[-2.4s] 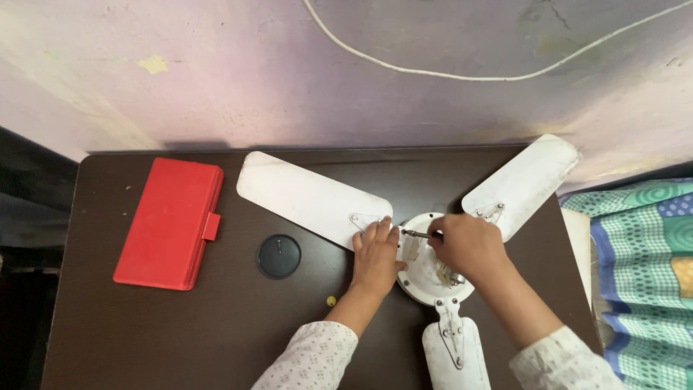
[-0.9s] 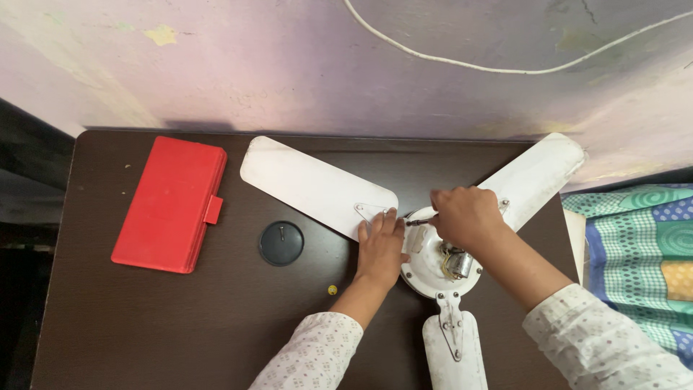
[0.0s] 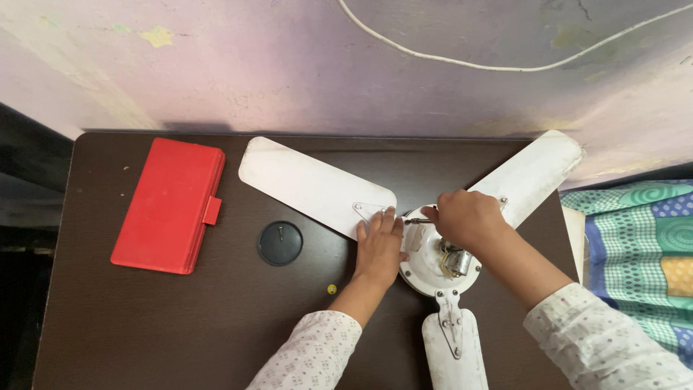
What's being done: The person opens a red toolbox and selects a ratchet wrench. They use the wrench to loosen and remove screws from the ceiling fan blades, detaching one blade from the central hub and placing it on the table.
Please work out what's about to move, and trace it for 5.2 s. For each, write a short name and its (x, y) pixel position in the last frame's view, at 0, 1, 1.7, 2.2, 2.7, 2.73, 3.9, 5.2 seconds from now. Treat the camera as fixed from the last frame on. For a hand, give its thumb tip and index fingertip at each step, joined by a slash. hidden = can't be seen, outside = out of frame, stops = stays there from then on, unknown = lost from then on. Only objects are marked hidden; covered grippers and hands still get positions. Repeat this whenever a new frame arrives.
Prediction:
black-handled ratchet screwdriver: (429, 220) (432, 220) (435, 215) (434, 218) (433, 218) (432, 217) (460, 224) (422, 214)
left hand: (405, 258)/(399, 218) (406, 258)/(400, 218) (406, 257)/(399, 217) (406, 257)/(400, 217) (405, 256)/(399, 217) (405, 256)/(399, 217) (402, 221)/(408, 217) (324, 216)/(321, 205)
right hand: (429, 219)/(449, 216) (433, 214)/(450, 210) (435, 222)/(444, 205) (427, 221)/(451, 212) (436, 216)/(459, 216) (435, 218)/(456, 213) (468, 222)/(483, 228) (430, 223)/(424, 236)

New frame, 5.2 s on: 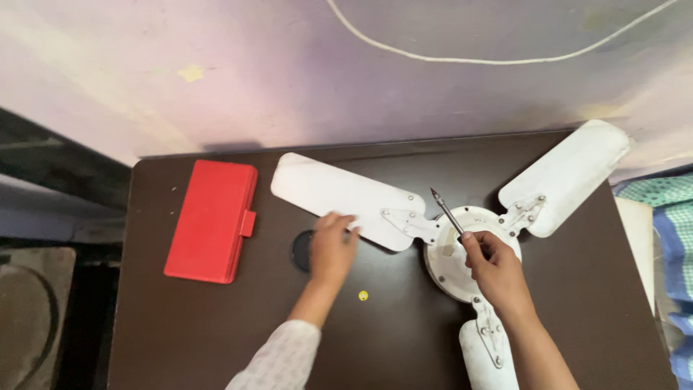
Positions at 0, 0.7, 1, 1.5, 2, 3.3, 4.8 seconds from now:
black-handled ratchet screwdriver: (457, 226) (477, 240) (464, 240) (435, 241) (450, 258) (442, 243) (488, 269)
white fan blade with bracket: (349, 200) (349, 200) (349, 200) (349, 200) (350, 201) (326, 169) (329, 170)
left hand: (358, 230)/(354, 219) (414, 194)/(416, 193) (382, 226)/(380, 221) (328, 239)/(324, 244) (371, 228)/(369, 226) (367, 194)/(371, 199) (423, 245)/(422, 235)
right hand: (465, 236)/(461, 249) (484, 251)/(477, 261) (472, 251)/(466, 261) (444, 253)/(437, 261) (458, 268)/(451, 278) (452, 254)/(444, 264) (500, 284)/(490, 292)

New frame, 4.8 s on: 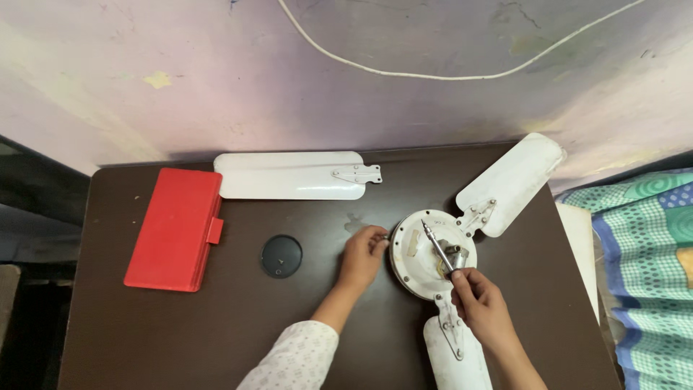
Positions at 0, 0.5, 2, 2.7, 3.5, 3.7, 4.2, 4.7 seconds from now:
black-handled ratchet screwdriver: (445, 260) (449, 261) (428, 239) (415, 240) (415, 239) (416, 239) (414, 239) (409, 241)
small metal screw: (386, 237) (396, 234) (403, 240) hidden hidden hidden hidden hidden
left hand: (387, 243)/(385, 233) (395, 240)/(396, 232) (400, 243)/(401, 237) stops
right hand: (456, 273)/(448, 281) (457, 274)/(451, 284) (431, 249)/(445, 243) (419, 240)/(443, 239) (417, 244)/(443, 235) (424, 244)/(440, 237) (422, 244)/(434, 236) (419, 242)/(436, 236)

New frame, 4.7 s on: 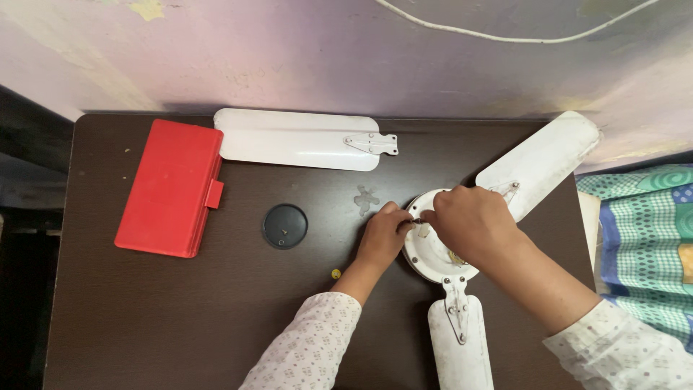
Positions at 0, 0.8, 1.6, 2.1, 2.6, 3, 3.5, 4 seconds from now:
black-handled ratchet screwdriver: (423, 221) (431, 216) (430, 216) (430, 218) (444, 209) (430, 209) (446, 201) (454, 204)
left hand: (412, 225)/(412, 218) (403, 241)/(396, 213) (410, 255)/(398, 220) (419, 241)/(400, 197) (432, 221)/(434, 210) (430, 219)/(432, 203) (445, 224)/(449, 214) (437, 217)/(446, 202)
right hand: (433, 223)/(452, 219) (443, 220)/(458, 212) (446, 214)/(461, 206) (428, 202)/(453, 199) (451, 225)/(467, 209) (434, 205)/(465, 205) (431, 207)/(468, 207) (442, 217)/(469, 200)

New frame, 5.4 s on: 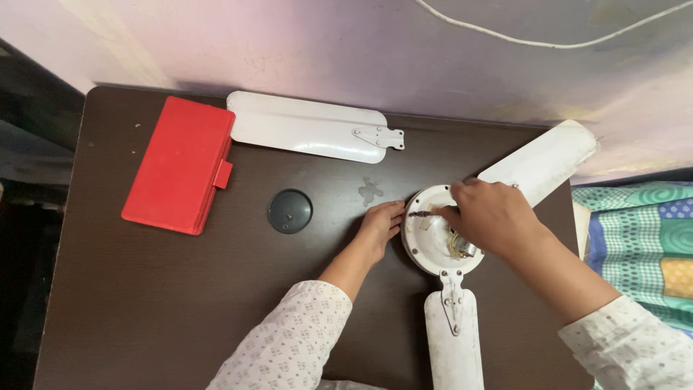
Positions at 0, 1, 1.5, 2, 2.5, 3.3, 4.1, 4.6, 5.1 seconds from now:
right hand: (445, 217)/(463, 199) (444, 208)/(462, 201) (440, 211)/(457, 193) (452, 221)/(447, 191) (441, 215)/(451, 199) (440, 205)/(466, 200) (446, 207)/(459, 186) (447, 204)/(458, 187) (451, 201)/(477, 197)

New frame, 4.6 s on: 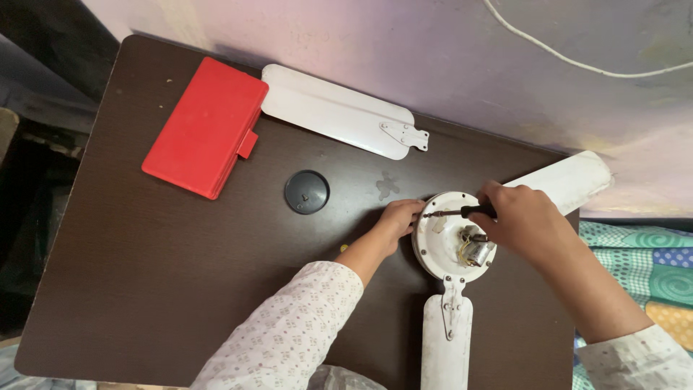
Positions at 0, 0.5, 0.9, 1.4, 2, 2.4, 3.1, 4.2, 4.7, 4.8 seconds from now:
left hand: (421, 203)/(427, 204) (423, 204)/(428, 204) (418, 201)/(423, 202) (409, 202)/(419, 202) (409, 206)/(419, 203) (411, 207)/(421, 204) (427, 233)/(417, 220) stops
right hand: (467, 214)/(481, 199) (471, 213)/(496, 213) (472, 223)/(487, 211) (478, 215)/(499, 212) (467, 205)/(494, 212) (465, 220)/(473, 208) (468, 206)/(490, 201) (468, 211)/(487, 191) (472, 207)/(493, 202) (478, 203)/(503, 202)

